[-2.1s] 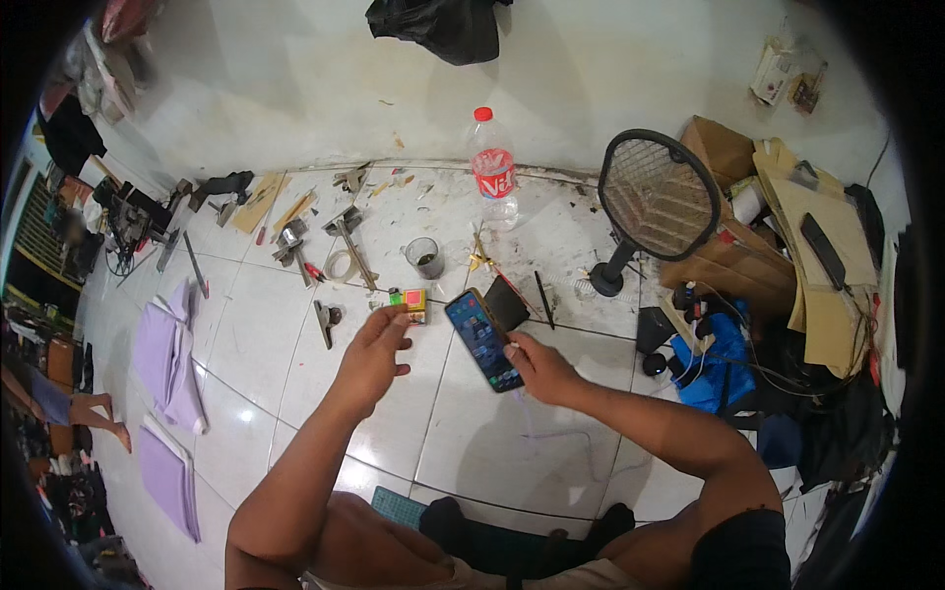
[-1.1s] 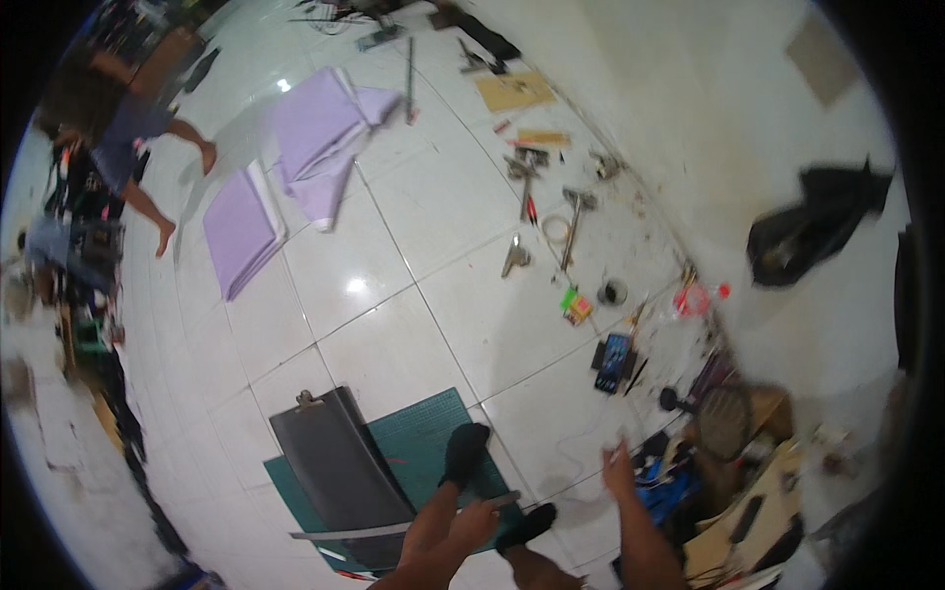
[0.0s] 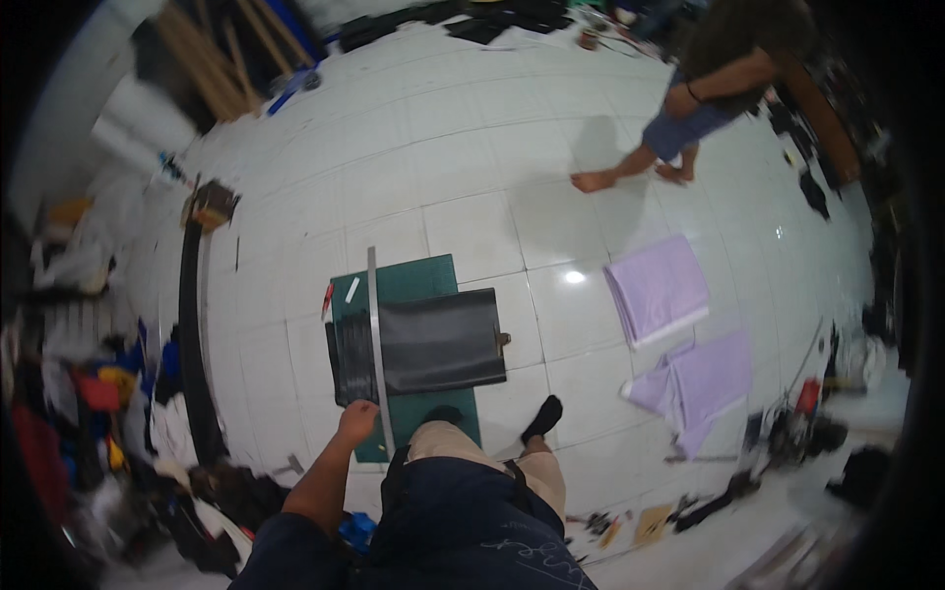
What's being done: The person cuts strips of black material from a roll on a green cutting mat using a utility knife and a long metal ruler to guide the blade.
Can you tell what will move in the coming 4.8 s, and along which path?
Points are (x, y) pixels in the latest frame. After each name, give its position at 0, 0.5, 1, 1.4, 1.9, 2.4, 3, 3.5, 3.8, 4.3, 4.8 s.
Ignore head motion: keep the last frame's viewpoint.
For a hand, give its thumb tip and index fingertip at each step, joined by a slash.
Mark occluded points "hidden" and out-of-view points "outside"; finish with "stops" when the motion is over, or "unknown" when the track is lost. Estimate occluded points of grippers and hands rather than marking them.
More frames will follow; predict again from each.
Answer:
left hand: (376, 406)/(375, 408) (431, 510)/(432, 513) (461, 519)/(467, 520) (381, 478)/(390, 475) (542, 312)/(552, 312) (435, 252)/(440, 263) (458, 171)/(466, 174) (484, 331)/(489, 330) (416, 361)/(417, 376) (411, 380)/(414, 397) (407, 381)/(406, 396)
right hand: (561, 549)/(556, 549) (706, 353)/(704, 355) (527, 347)/(533, 337) (407, 302)/(407, 290) (378, 214)/(383, 214) (358, 175)/(362, 169) (375, 147)/(381, 141) (392, 298)/(390, 299) (386, 321)/(385, 325) (396, 294)/(385, 302) (394, 294)/(382, 301)

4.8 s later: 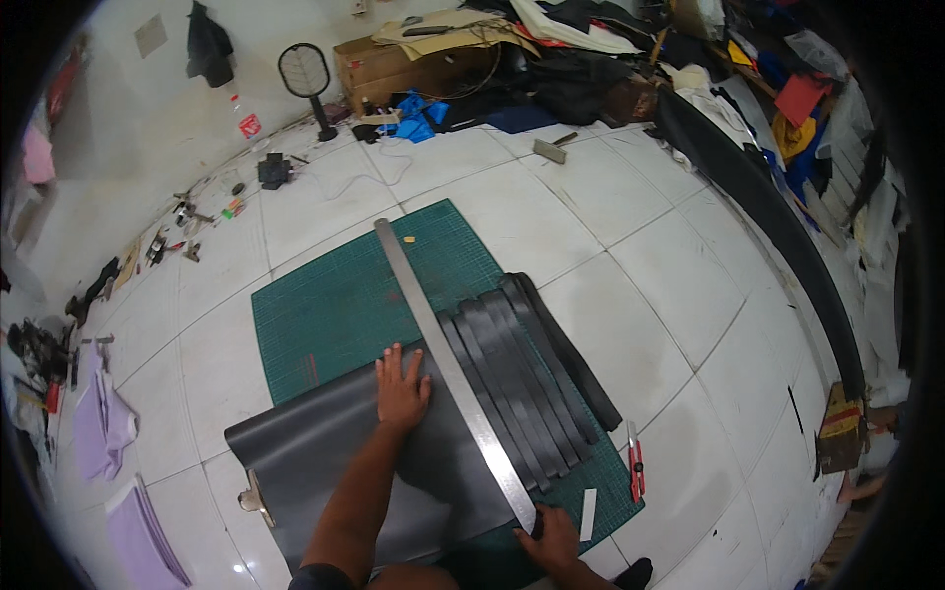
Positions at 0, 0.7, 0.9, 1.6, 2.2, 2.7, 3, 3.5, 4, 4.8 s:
long metal ruler: (459, 386) (452, 382) (443, 385) (452, 405) (452, 405) (448, 395) (443, 383) (439, 373) (441, 371) (466, 425)
small white rectangular template: (588, 513) (588, 513) (588, 513) (592, 494) (595, 476) (457, 360) (450, 360) (453, 364) (451, 364) (560, 480)
left hand: (427, 379)/(415, 351) (436, 376)/(420, 349) (437, 376)/(421, 349) (437, 379)/(424, 352) (434, 379)/(424, 351) (442, 384)/(426, 354) (444, 388)/(428, 355) (443, 391)/(426, 359) stops
right hand: (516, 533)/(539, 508) (522, 534)/(542, 514) (519, 531)/(537, 514) (585, 483)/(604, 471) (583, 479)/(605, 463) (462, 361)/(467, 351) (448, 350)/(455, 346) (445, 353)/(454, 350) (443, 353)/(453, 350) (557, 469)/(561, 466)

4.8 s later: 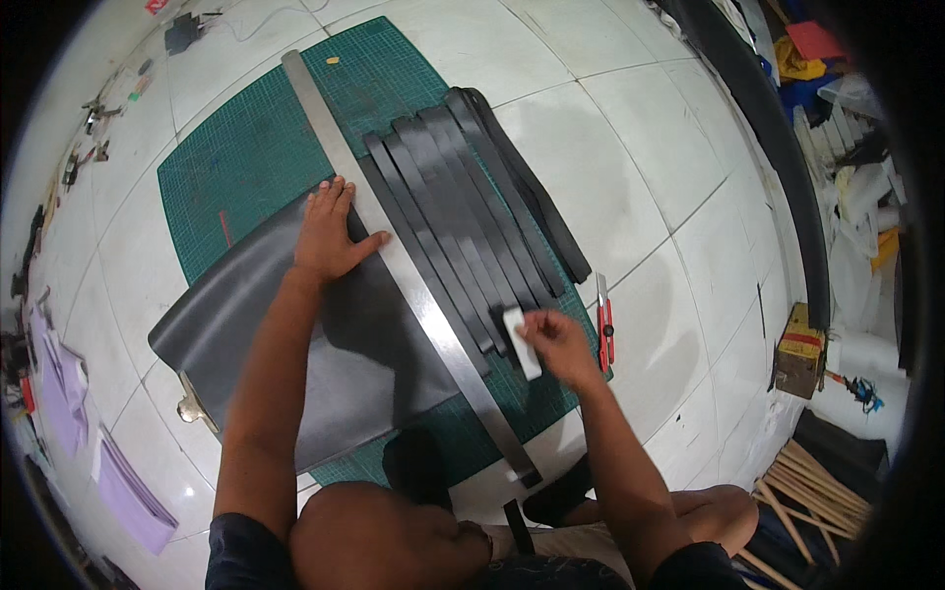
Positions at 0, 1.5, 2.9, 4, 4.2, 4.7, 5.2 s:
long metal ruler: (403, 273) (411, 282) (409, 272) (387, 254) (388, 254) (393, 264) (384, 252)
small white rectangular template: (521, 342) (498, 392) (541, 382) stops
red utility knife: (605, 323) (605, 323) (627, 299) (384, 206) (426, 275) (514, 419) (470, 300)
left hand: (383, 238)/(346, 183) (377, 270)/(342, 183) (402, 285)/(361, 195) (398, 290)/(361, 199) (402, 289)/(362, 197) (397, 291)/(356, 194) (400, 295)/(360, 201)
right hand: (518, 329)/(521, 324) (487, 381)/(488, 367) (606, 314)/(621, 309) (396, 231)/(404, 218) (444, 305)/(448, 287) (527, 445)/(533, 432) (490, 334)/(499, 316)

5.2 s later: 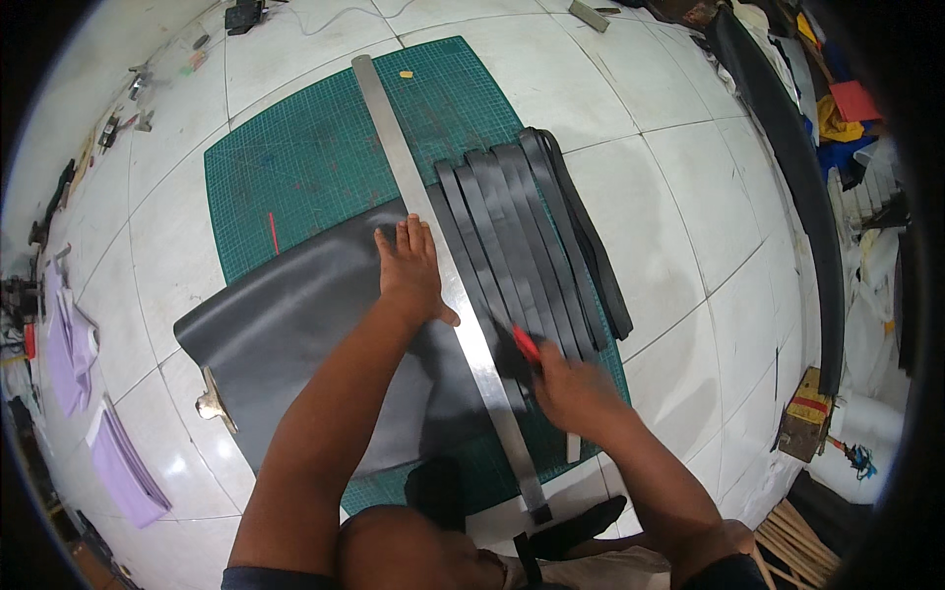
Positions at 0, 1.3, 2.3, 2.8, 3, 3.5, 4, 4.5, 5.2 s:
red utility knife: (524, 344) (522, 416) (439, 206) (458, 252) (501, 354) (584, 436) (543, 453) (506, 429) (501, 437)
left hand: (452, 326)/(423, 225) (448, 324)/(421, 220) (452, 324)/(431, 227) (453, 322)/(425, 222) (450, 323)/(423, 220) (453, 286)/(419, 220) (436, 188)/(422, 173) (437, 242)/(401, 196) (428, 248)/(397, 204)
right hand: (540, 380)/(549, 362) (531, 448)/(539, 429) (435, 233)/(453, 227) (466, 285)/(475, 268) (509, 388)/(517, 370) (575, 467)/(590, 452) (528, 481)/(544, 470) (494, 456)/(518, 437) (492, 461)/(512, 439)

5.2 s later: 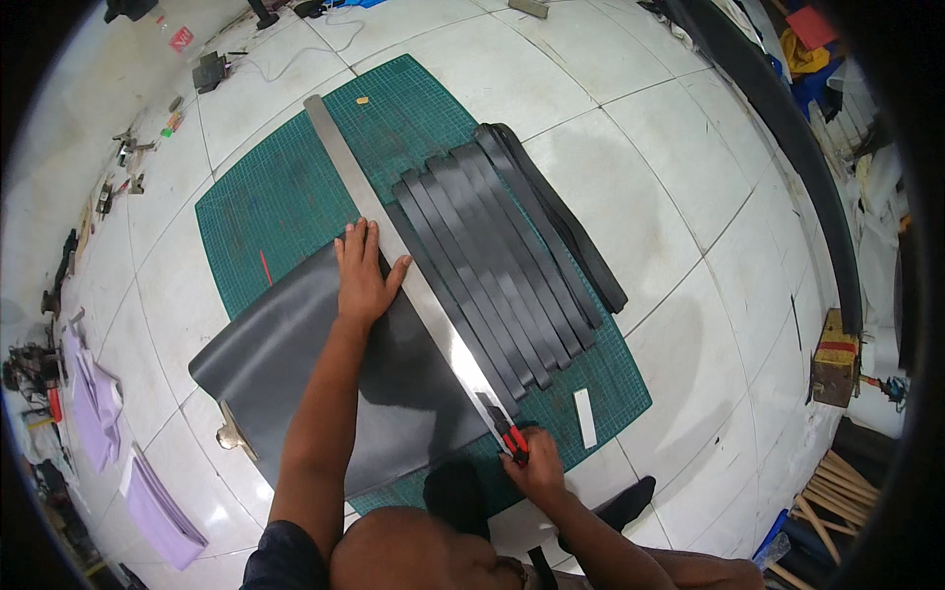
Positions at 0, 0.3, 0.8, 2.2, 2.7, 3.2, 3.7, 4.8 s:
small white rectangular template: (585, 417) (556, 382) (492, 304) (422, 244) (529, 430) (527, 432) (517, 421) (517, 421)
red utility knife: (508, 432) (581, 391) (535, 258) (475, 188) (547, 389) (535, 394) (514, 308) (419, 268)
left hand: (406, 260)/(370, 224) (406, 260)/(371, 225) (399, 262)/(373, 230) (398, 267)/(375, 231) (410, 306)/(367, 224) stops
right hand: (504, 458)/(520, 433) (570, 412)/(587, 399) (493, 292)/(517, 271) (439, 239)/(459, 227) (523, 419)/(539, 408) (517, 419)/(532, 408) (500, 335)/(526, 324) (426, 296)/(442, 281)

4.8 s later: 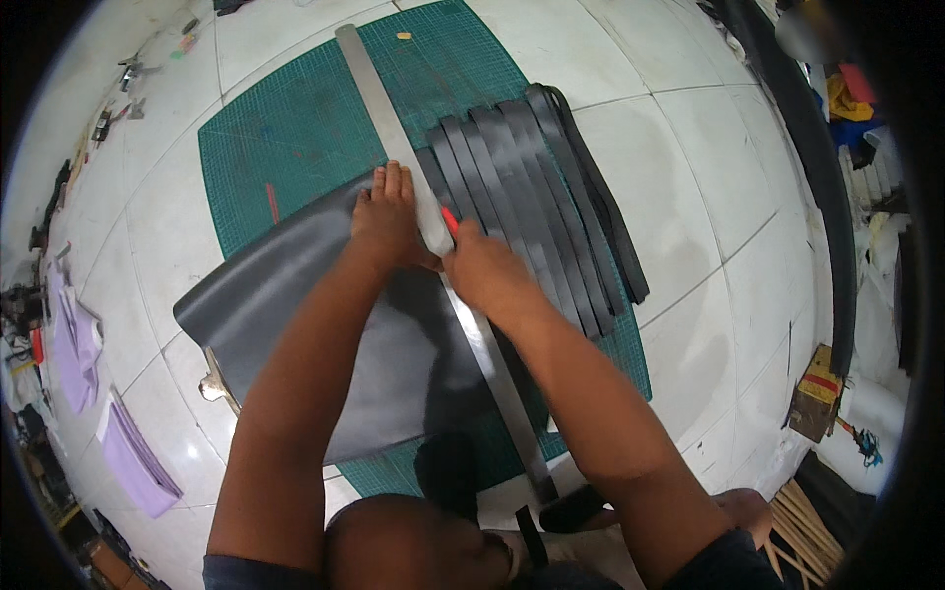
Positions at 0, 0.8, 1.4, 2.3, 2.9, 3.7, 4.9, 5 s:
red utility knife: (450, 223) (555, 417) (432, 175) (547, 436) (442, 180) (476, 275) (551, 436) (533, 423)
narrow black material strip: hidden hidden hidden hidden hidden (460, 239) (459, 258) (457, 258)
left hand: (436, 267)/(403, 167) (437, 270)/(405, 166) (439, 273)/(409, 173) (438, 269)/(407, 165) (441, 272)/(408, 171) (433, 269)/(404, 167) (423, 150)/(412, 133) (410, 142)/(395, 120)
right hand: (454, 255)/(472, 241) (551, 439)/(571, 430) (431, 198)/(450, 192) (547, 458)/(563, 452) (440, 209)/(462, 205) (476, 312)/(493, 296) (537, 457)/(553, 446) (520, 445)/(538, 434)

